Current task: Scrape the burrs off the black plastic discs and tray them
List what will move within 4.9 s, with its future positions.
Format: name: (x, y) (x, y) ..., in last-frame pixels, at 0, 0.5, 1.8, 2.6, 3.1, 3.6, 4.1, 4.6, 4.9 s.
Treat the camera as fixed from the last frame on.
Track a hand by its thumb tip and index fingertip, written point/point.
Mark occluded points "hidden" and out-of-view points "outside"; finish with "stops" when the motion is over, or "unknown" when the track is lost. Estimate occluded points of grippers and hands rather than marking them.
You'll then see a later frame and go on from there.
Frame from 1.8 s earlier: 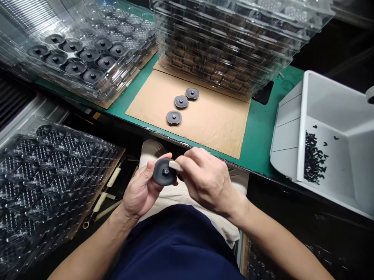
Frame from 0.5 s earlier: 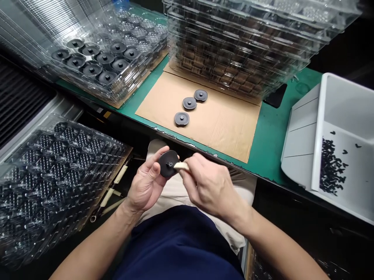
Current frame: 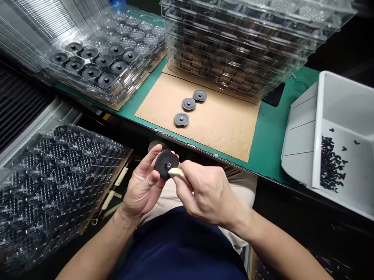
black plastic disc: (167, 164) (167, 165) (170, 162) (176, 175) (81, 153) (87, 151) (92, 149) stops
black plastic disc: (181, 120) (181, 120) (181, 120) (181, 120) (181, 120) (181, 120) (181, 118) (178, 150) (194, 165)
cream-colored scraper tool: (177, 173) (176, 178) (175, 170) hidden hidden (227, 132) (224, 130) (188, 161) (203, 159)
left hand: (161, 170)/(160, 148) (161, 167)/(163, 149) (173, 176)/(161, 149) (172, 168)/(176, 163) (75, 149)/(74, 150) (89, 139)/(88, 138) (185, 125)/(185, 112) (189, 144)/(181, 144) (190, 168)/(193, 150)

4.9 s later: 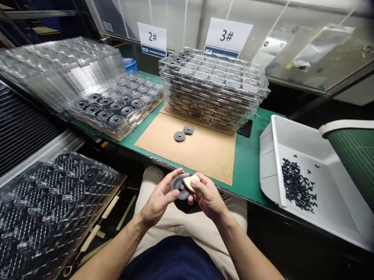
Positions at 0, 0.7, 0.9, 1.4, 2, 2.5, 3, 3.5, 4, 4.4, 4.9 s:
black plastic disc: (182, 187) (175, 190) (175, 191) (176, 194) (178, 198) (183, 202) (176, 191) (175, 191) (178, 202) (181, 199) (181, 204)
cream-colored scraper tool: (191, 182) (185, 198) (191, 185) (189, 203) (189, 198) (190, 188) (189, 196) (184, 205) (184, 193) (188, 189) (180, 193)
left hand: (178, 189)/(182, 174) (171, 194)/(174, 175) (166, 188)/(173, 176) (170, 186)/(179, 179) (171, 186)/(183, 182) (174, 188)/(187, 185) (169, 184)/(177, 176) (172, 199)/(169, 176) (171, 188)/(184, 183) (174, 185)/(187, 193) (174, 184)/(187, 192)
right hand: (190, 179)/(191, 185) (187, 198)/(188, 205) (191, 194)/(194, 203) (192, 202)/(197, 212) (193, 200)/(197, 207) (192, 196)/(193, 200) (193, 195)/(198, 206) (186, 209)/(183, 213) (190, 196)/(189, 198) (194, 194)/(192, 196) (192, 194)/(192, 196)

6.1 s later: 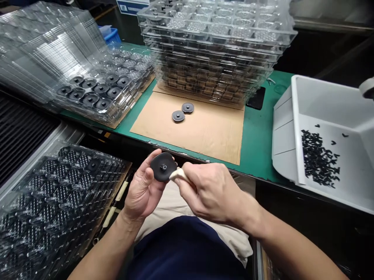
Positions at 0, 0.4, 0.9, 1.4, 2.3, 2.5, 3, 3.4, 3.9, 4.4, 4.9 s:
black plastic disc: (164, 167) (168, 178) (165, 180) (163, 173) (164, 167) (167, 170) (170, 171) (170, 173) (171, 182) (169, 170) (172, 173)
cream-colored scraper tool: (178, 174) (170, 165) (162, 171) (173, 163) (181, 164) (182, 167) (178, 180) (185, 167) (174, 175) (180, 176) (183, 169)
left hand: (152, 166)/(160, 152) (157, 166)/(170, 168) (155, 165)/(168, 168) (157, 175)/(163, 158) (163, 175)/(157, 152) (163, 177)/(162, 154) (162, 169)/(170, 157) (162, 167)/(170, 156) (162, 169)/(177, 169) (159, 162)/(169, 156) (161, 164)/(172, 159)
right hand: (180, 173)/(188, 180) (173, 167)/(177, 169) (171, 173)/(173, 174) (177, 169)/(181, 172) (182, 174)/(188, 181) (184, 177)/(191, 183) (185, 183)/(191, 188) (186, 176)/(194, 183) (185, 176)/(182, 175) (187, 178)/(191, 182) (185, 179)/(192, 183)

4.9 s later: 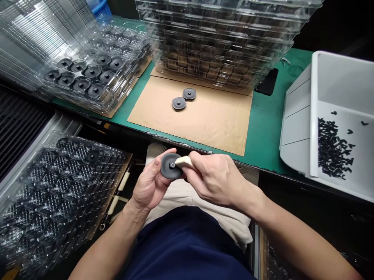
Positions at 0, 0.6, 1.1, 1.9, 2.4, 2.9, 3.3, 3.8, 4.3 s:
black plastic disc: (172, 166) (174, 179) (185, 165) (181, 163) (185, 163) stops
cream-colored scraper tool: (184, 162) (216, 123) stops
left hand: (160, 156)/(172, 151) (183, 166)/(182, 167) (193, 168)/(190, 150) (182, 158)/(184, 151) (190, 166)/(187, 149) (189, 164)/(188, 150) (188, 162)/(190, 154) (180, 157)/(188, 157) (183, 158)/(183, 148)
right hand: (187, 172)/(193, 177) (215, 126)/(219, 131) stops

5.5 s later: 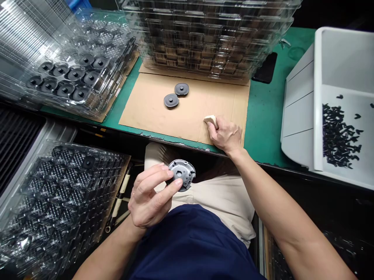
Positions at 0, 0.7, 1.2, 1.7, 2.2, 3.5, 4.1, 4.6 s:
black plastic disc: (181, 175) (106, 135) (16, 44) (49, 49) (40, 50) hidden hidden hidden
left hand: (170, 182)/(182, 185) (91, 144)/(87, 125) outside (43, 43)/(34, 41) (41, 43)/(38, 43) (160, 92)/(158, 92) stops

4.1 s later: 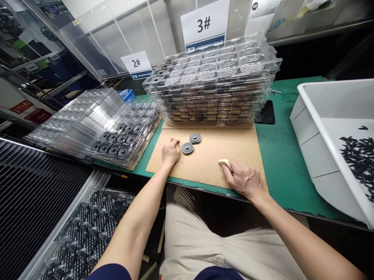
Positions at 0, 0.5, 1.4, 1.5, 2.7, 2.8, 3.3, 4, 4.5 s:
black plastic disc: (187, 148) (187, 148) (187, 148) (185, 146) (178, 143) stops
left hand: (181, 143)/(179, 143) (180, 143)/(179, 143) (188, 146)/(186, 145) (186, 145)/(184, 144) (180, 143)/(179, 138) stops

